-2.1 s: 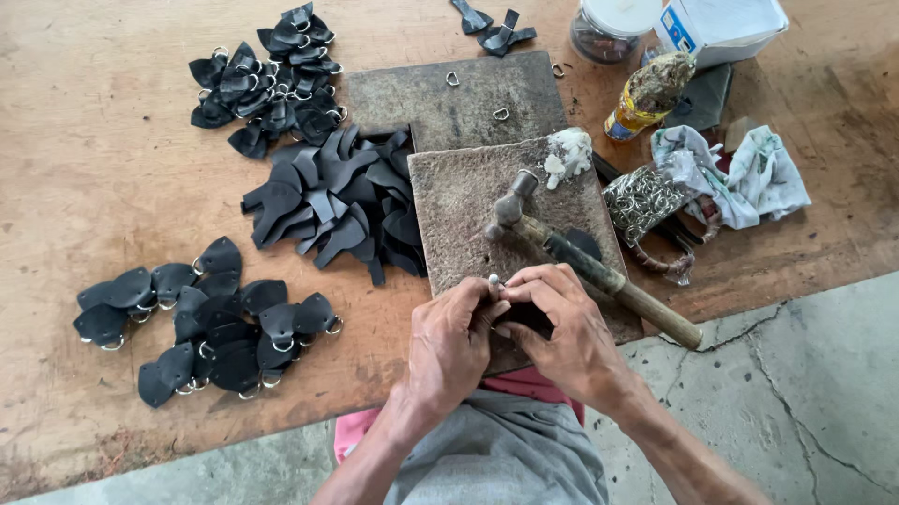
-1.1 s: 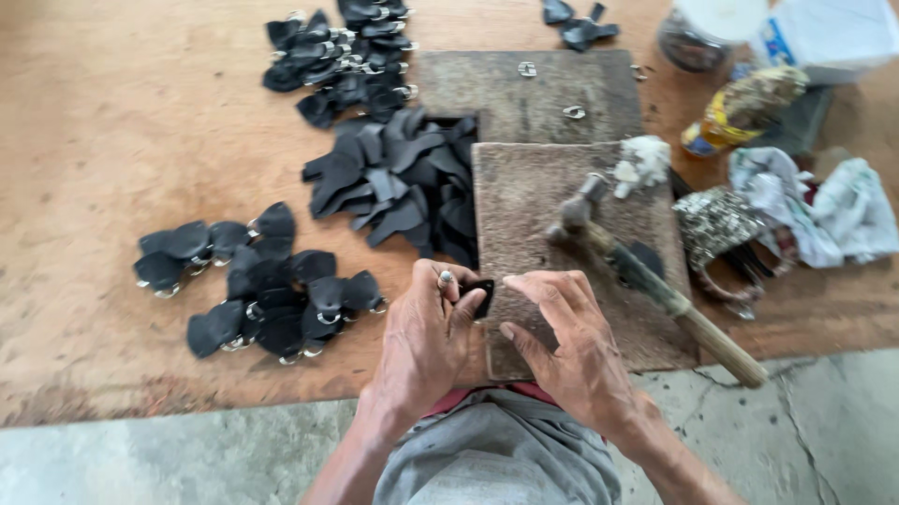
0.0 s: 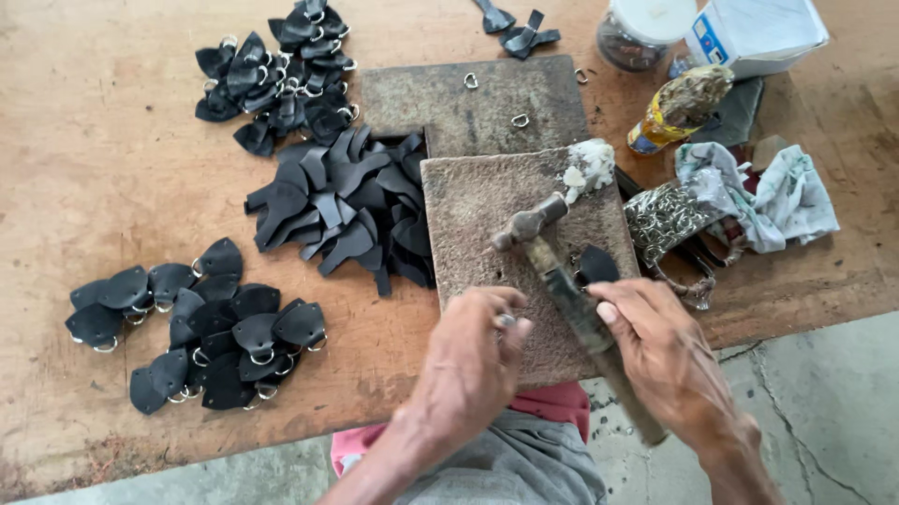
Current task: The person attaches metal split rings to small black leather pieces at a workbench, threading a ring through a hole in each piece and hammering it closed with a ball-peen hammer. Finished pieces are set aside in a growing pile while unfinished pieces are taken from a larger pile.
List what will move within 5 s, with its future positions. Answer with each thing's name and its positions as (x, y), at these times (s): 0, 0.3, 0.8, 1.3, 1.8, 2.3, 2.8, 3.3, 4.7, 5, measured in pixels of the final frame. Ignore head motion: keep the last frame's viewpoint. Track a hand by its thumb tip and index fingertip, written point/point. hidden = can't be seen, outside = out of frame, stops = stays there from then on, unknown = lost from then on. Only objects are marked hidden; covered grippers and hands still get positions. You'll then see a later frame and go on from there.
ball-peen hammer: (573, 309) (567, 303) (567, 303) (567, 303) (566, 303) (670, 322) (663, 386) outside (709, 359) outside
metal hole punch: (504, 324) (513, 310) (459, 293) (439, 296) (460, 300) (486, 296) (503, 316) (514, 319) (519, 300) (533, 305)
black leather tab with ring: (597, 265) (591, 266) (527, 322) (498, 338) (511, 334) stops
left hand: (527, 322)/(508, 314) (543, 323)/(525, 311) (492, 306)/(479, 288) (465, 315)/(458, 301) (487, 329)/(481, 316) (498, 323)/(489, 312) (505, 332)/(501, 320) (495, 329)/(507, 320) (528, 315)/(518, 314) (516, 313)/(530, 308)
right hand: (602, 310)/(594, 281) (603, 279)/(583, 250) (537, 327)/(537, 315) (499, 353)/(484, 309) (548, 323)/(563, 259) (635, 326)/(622, 299) (636, 381)/(623, 354) (831, 414)/(774, 395) (671, 374)/(671, 357) outside/(885, 411)

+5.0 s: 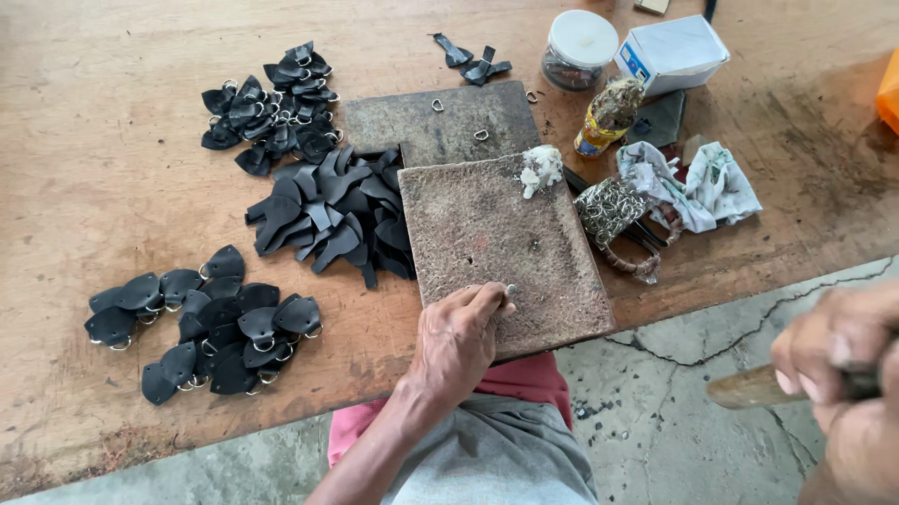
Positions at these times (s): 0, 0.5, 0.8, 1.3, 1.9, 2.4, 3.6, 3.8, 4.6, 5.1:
ball-peen hammer: (843, 379) (573, 256) (562, 247) (560, 244) (560, 244) (560, 244) (591, 224) (732, 249) (592, 296) (562, 259)
metal hole punch: (507, 295) (454, 272) (420, 298) (421, 311) (475, 280) (471, 270) (500, 294) (504, 291) (503, 299) (413, 262)
black leather tab with ring: (484, 313) (484, 313) (484, 313) (491, 295) (495, 298) (492, 301) (496, 315) (496, 315) (466, 288) (450, 273)
left hand: (493, 304)/(504, 298) (479, 280)/(461, 284) (446, 310)/(438, 307) (443, 322)/(441, 323) (492, 301)/(489, 295) (491, 291)/(479, 284) (500, 306)/(489, 305) (497, 304)/(497, 295) (494, 307)/(501, 294) (411, 266)/(429, 262)
right hand: (848, 321)/(801, 346) (548, 264)/(540, 214) (527, 255)/(490, 238) (501, 292)/(519, 296) (510, 356)/(498, 323) (507, 360)/(495, 328) (587, 247)/(585, 254) (701, 278)/(695, 251) (580, 319)/(591, 295) (548, 268)/(547, 223)

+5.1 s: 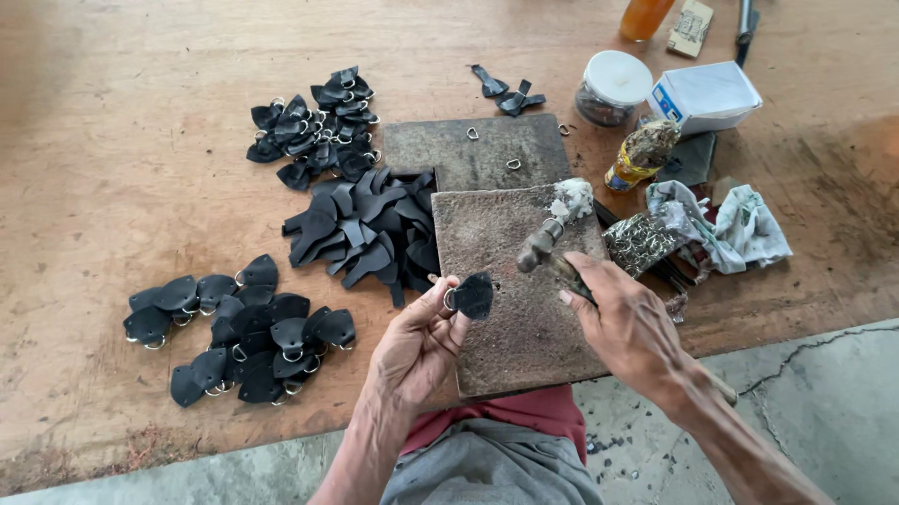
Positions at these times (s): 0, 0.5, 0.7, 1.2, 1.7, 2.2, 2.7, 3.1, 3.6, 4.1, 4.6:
ball-peen hammer: (587, 290) (593, 316) (593, 316) (593, 316) (593, 316) (580, 331) (720, 377) (808, 300) (788, 317) (760, 323) (584, 267)
metal hole punch: (437, 282) (464, 296) (473, 294) (457, 310) (459, 326) (395, 349) (538, 286) (672, 225) (719, 221) (699, 260) (490, 297)
square brown punching board: (528, 288) (528, 288) (528, 288) (528, 288) (525, 293) (505, 316) (611, 320) (735, 265) (743, 253) stops
black leather tab with ring: (473, 296) (497, 306) (492, 310) (487, 313) (478, 318) (450, 348) (529, 365) (698, 237) (696, 254) (694, 272) (499, 304)
left hand: (435, 286)/(452, 283) (487, 314)/(490, 298) (491, 300)/(479, 298) (483, 332)/(459, 304) (489, 354)/(459, 322) (456, 377)/(408, 353) (520, 377)/(473, 356) (672, 275)/(651, 245) (671, 230)/(683, 233) (657, 298)/(659, 279) (494, 317)/(479, 308)
right hand: (571, 297)/(572, 253) (527, 332)/(518, 303) (506, 358)/(497, 335) (509, 366)/(502, 347) (584, 368)/(641, 305) (559, 373)/(597, 301) (673, 432)/(735, 358) (725, 362)/(802, 345) (750, 354)/(782, 338) (722, 357)/(751, 346) (585, 304)/(591, 271)

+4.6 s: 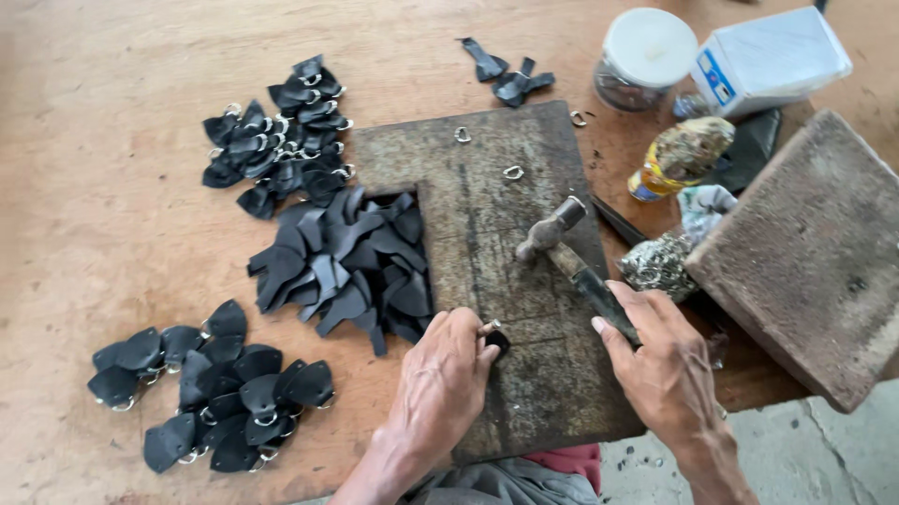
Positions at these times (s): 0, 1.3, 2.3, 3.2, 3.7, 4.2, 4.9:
metal hole punch: (487, 330) (480, 230) (425, 183) stops
black leather tab with ring: (496, 344) (506, 335) (514, 329) (498, 327) stops
bunch of black leather tabs with rings: (211, 389) (211, 389) (211, 389) (257, 375) (262, 376) (301, 345) (513, 235)
left hand: (495, 346)/(477, 337) (471, 273)/(479, 251) (447, 255)/(459, 226) (300, 442)/(239, 331) (279, 381)/(259, 360) (330, 341)/(303, 308) (552, 220)/(523, 194)
right hand: (602, 324)/(611, 285) (491, 350)/(504, 305) (501, 338)/(508, 294) (300, 463)/(261, 325) (295, 428)/(260, 373) (340, 373)/(326, 344) (509, 281)/(529, 197)

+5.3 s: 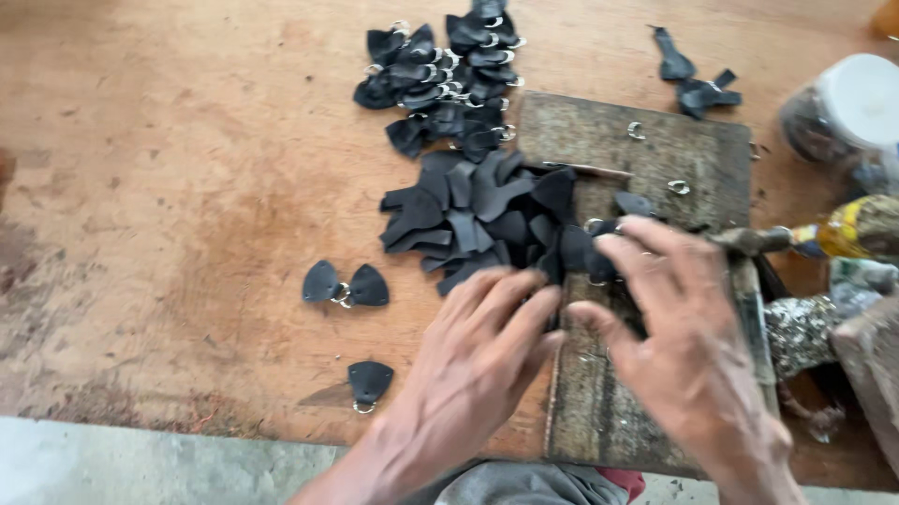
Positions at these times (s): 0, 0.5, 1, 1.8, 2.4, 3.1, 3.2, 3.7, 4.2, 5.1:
ball-peen hammer: (753, 330) (753, 330) (753, 330) (753, 330) (732, 311) (831, 334) (790, 392) (676, 444) (662, 445) outside
pair of black leather tabs with rings: (346, 285) (343, 285) (391, 287) (652, 278) (648, 290) stops
black leather tab with ring: (369, 383) (384, 373) (344, 418) hidden hidden (600, 381) (594, 377) stops
left hand: (549, 349)/(546, 301) (431, 383)/(411, 361) (374, 394)/(358, 409) (628, 361)/(628, 322) (600, 353)/(648, 321) (559, 365)/(577, 355) (545, 367)/(565, 356) (562, 379)/(567, 339) (559, 379)/(549, 317) (566, 374)/(540, 324)
right hand: (575, 314)/(606, 238) (395, 321)/(331, 291) (410, 308)/(400, 297) (643, 312)/(649, 274) (707, 315)/(745, 289) (797, 332)/(800, 318) (756, 371)/(751, 340) (643, 432)/(646, 397) (642, 441)/(653, 371) (741, 496)/(773, 429)

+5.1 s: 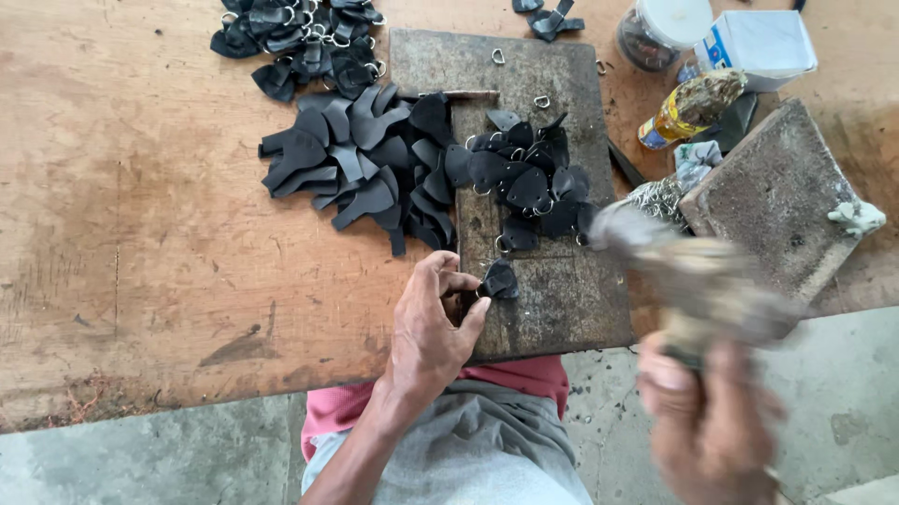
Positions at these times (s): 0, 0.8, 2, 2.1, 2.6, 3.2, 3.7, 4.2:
ball-peen hammer: (691, 344) (583, 314) (589, 286) (588, 286) (595, 331) (636, 340) (670, 339) (651, 352)
black leather tab with ring: (520, 234) (520, 234) (512, 250) (512, 285) (507, 274) (510, 283) stops
black leather tab with ring: (499, 281) (503, 280) (345, 279) stops
left hand: (485, 301)/(451, 257) (496, 301)/(483, 249) (492, 271)/(487, 257) (488, 289)/(480, 278) (486, 305)/(476, 267) (491, 304)/(466, 255) (492, 302)/(460, 279) (492, 303)/(458, 283)
right hand: (636, 353)/(648, 289) (578, 328)/(585, 273) (580, 293)/(584, 246) (577, 292)/(582, 243) (587, 346)/(590, 286) (625, 361)/(648, 293) (639, 348)/(681, 278) (620, 367)/(650, 297)

